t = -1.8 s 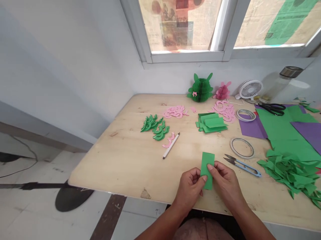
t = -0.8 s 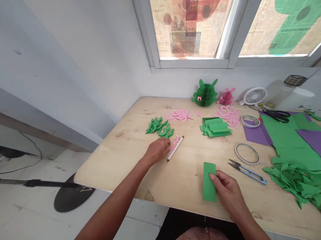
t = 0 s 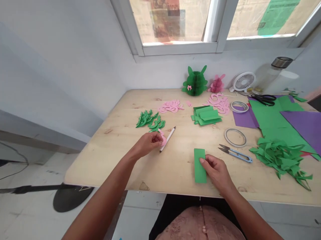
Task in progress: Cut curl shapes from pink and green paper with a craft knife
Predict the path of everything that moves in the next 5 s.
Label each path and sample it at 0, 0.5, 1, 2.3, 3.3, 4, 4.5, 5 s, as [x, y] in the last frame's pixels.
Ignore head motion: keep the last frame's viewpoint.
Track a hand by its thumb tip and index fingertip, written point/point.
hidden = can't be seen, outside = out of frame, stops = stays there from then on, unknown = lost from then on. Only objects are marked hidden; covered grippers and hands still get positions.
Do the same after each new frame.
pink paper curl template: [163, 138] [198, 159] [199, 161] [198, 165] [201, 166] stops
left hand: [163, 144]/[162, 144] [198, 171]/[197, 168] [195, 173]/[199, 171] [199, 152]/[195, 157] [200, 150]/[196, 157] [201, 149]/[196, 158] [203, 151]/[199, 158] [204, 153]/[200, 158]
right hand: [200, 159]/[202, 168] [197, 153]/[200, 164] [201, 153]/[200, 163] [197, 159]/[196, 165] [198, 158]/[200, 166] [199, 157]/[199, 166] [200, 158]/[201, 167] [202, 156]/[203, 167]

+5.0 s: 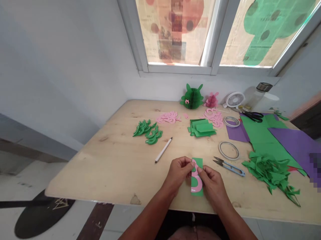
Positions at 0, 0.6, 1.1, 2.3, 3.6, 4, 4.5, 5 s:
pink paper curl template: [197, 176] [197, 175] [197, 175] [198, 176] [200, 174] [200, 176] [204, 178] [206, 173]
left hand: [198, 164]/[195, 169] [197, 164]/[195, 167] [198, 164]/[195, 167] [198, 164]/[197, 167] [196, 164]/[194, 168] [195, 163]/[191, 167] [203, 171]/[203, 173] [197, 166]/[192, 168]

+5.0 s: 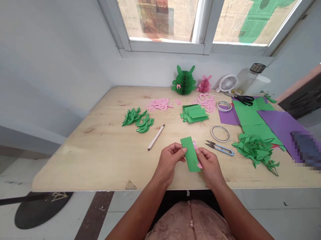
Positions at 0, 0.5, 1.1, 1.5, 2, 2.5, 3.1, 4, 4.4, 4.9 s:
folded green paper rectangle: [190, 154] [188, 155] [190, 157] [190, 157] [191, 158] [190, 158] [192, 160] stops
pink paper curl template: [198, 155] [192, 159] stops
left hand: [189, 149]/[184, 152] [190, 150]/[189, 153] [192, 150]/[192, 153] [191, 151]/[191, 149] [191, 152]/[193, 151] [192, 151]/[192, 153] [190, 149]/[190, 154] stops
right hand: [194, 150]/[192, 157] [191, 154]/[189, 159] [192, 153]/[190, 158] [191, 153]/[189, 158] [191, 154]/[188, 158] [190, 154]/[188, 161] [191, 153]/[194, 162] stops

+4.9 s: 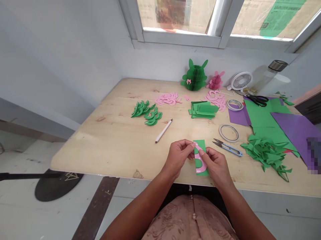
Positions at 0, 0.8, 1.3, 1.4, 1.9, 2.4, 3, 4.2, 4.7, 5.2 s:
left hand: [198, 144]/[197, 150] [198, 144]/[197, 148] [198, 143]/[198, 148] [198, 143]/[197, 147] [201, 153]/[197, 155] [200, 154]/[197, 156] [202, 155]/[199, 158] stops
right hand: [198, 150]/[201, 160] [199, 151]/[200, 160] [199, 152]/[199, 160] [199, 152]/[200, 160] [200, 152]/[201, 158] [200, 151]/[202, 158] [201, 151]/[202, 157] [200, 151]/[200, 157] [202, 150]/[203, 159] [203, 150]/[200, 153]

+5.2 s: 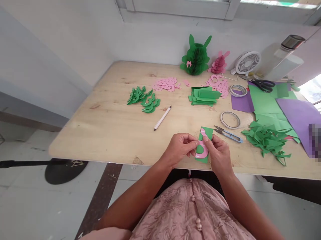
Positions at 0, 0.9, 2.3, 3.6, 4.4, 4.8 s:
left hand: [200, 144]/[199, 147] [204, 157]/[200, 159] [203, 156]/[201, 159] stops

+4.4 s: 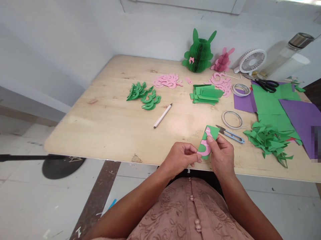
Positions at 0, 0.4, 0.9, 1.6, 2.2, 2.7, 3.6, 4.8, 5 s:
folded green paper rectangle: [209, 143] [208, 143] [208, 143] [207, 145] [204, 145] [195, 140] [192, 137] stops
pink paper curl template: [206, 143] [206, 144] [206, 144] [206, 145] [202, 145] [194, 139] [191, 136] [189, 135] [189, 134]
left hand: [203, 158]/[201, 158] [203, 158]/[201, 160] [203, 158]/[200, 160] [205, 159]/[198, 160] [198, 145]/[196, 145] [195, 134]/[190, 138] [193, 132]/[187, 137] [180, 137]/[186, 135] [181, 138]/[188, 139]
right hand: [207, 137]/[205, 136] [207, 137]/[205, 137] [207, 138]/[204, 139] [207, 139]/[203, 142] [203, 138]/[200, 142] [194, 131]/[193, 139] [197, 138]/[197, 129] [190, 135]/[188, 134] [190, 134]/[187, 133]

